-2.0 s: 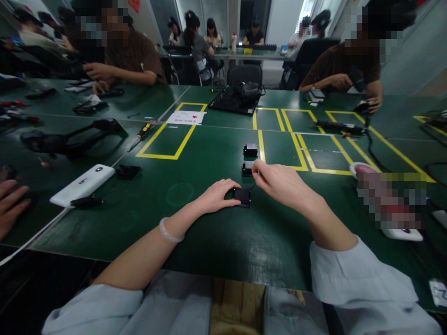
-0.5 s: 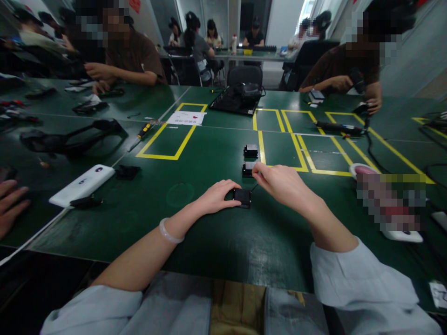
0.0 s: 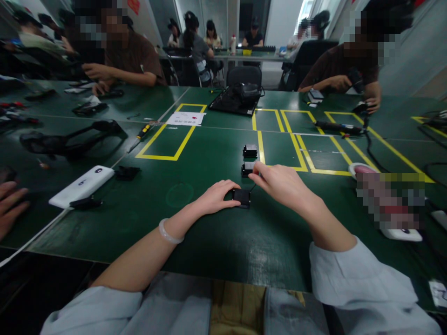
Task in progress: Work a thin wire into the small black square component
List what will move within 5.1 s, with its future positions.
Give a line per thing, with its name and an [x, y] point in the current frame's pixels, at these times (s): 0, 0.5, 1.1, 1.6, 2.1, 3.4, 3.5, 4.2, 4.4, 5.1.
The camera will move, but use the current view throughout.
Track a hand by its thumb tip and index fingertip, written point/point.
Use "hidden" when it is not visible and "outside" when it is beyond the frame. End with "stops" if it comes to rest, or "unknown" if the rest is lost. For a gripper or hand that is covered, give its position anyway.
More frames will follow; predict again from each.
thin dark wire-like rod: [253, 187] [253, 189] [253, 186] [253, 187] [254, 186] [253, 187] [254, 185] [257, 181] [257, 179] [263, 174]
left hand: [242, 204]/[241, 193] [242, 204]/[241, 193] [241, 203]/[241, 192] [242, 204]/[241, 193] [242, 204]/[241, 192] [242, 203]/[242, 193] [242, 203]/[241, 193] [242, 202]/[241, 192] [242, 201]/[241, 189] [238, 202]/[243, 183]
right hand: [251, 176]/[256, 176] [256, 178]/[254, 177] [252, 176]/[256, 176] [253, 176]/[256, 176] [252, 176]/[256, 176] [259, 179]/[254, 177] [260, 178]/[256, 178] [261, 172]/[259, 172] [263, 171]/[261, 170] [268, 166]/[267, 166]

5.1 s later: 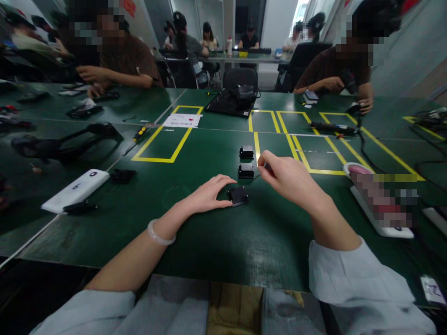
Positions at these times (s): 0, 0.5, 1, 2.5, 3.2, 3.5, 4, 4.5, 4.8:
thin dark wire-like rod: [257, 176] [262, 181] [261, 188] [275, 183] [266, 186] [256, 185] [251, 186] stops
left hand: [233, 204]/[238, 184] [230, 199]/[247, 189] [237, 198]/[248, 192] [235, 193]/[250, 191] [242, 199]/[241, 188] stops
right hand: [262, 168]/[261, 168] [266, 172]/[266, 171] [265, 178]/[265, 178] [276, 186]/[275, 183] [267, 176]/[271, 179] [254, 176]/[260, 179] [247, 178]/[253, 180] [243, 181]/[256, 184] [248, 182]/[253, 183]

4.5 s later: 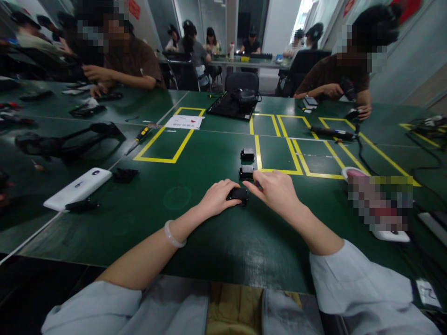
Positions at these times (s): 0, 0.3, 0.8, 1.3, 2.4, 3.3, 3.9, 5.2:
right hand: [245, 183]/[257, 185] [249, 184]/[253, 185] [249, 187]/[252, 188] [249, 178]/[252, 182] [251, 181]/[246, 178] stops

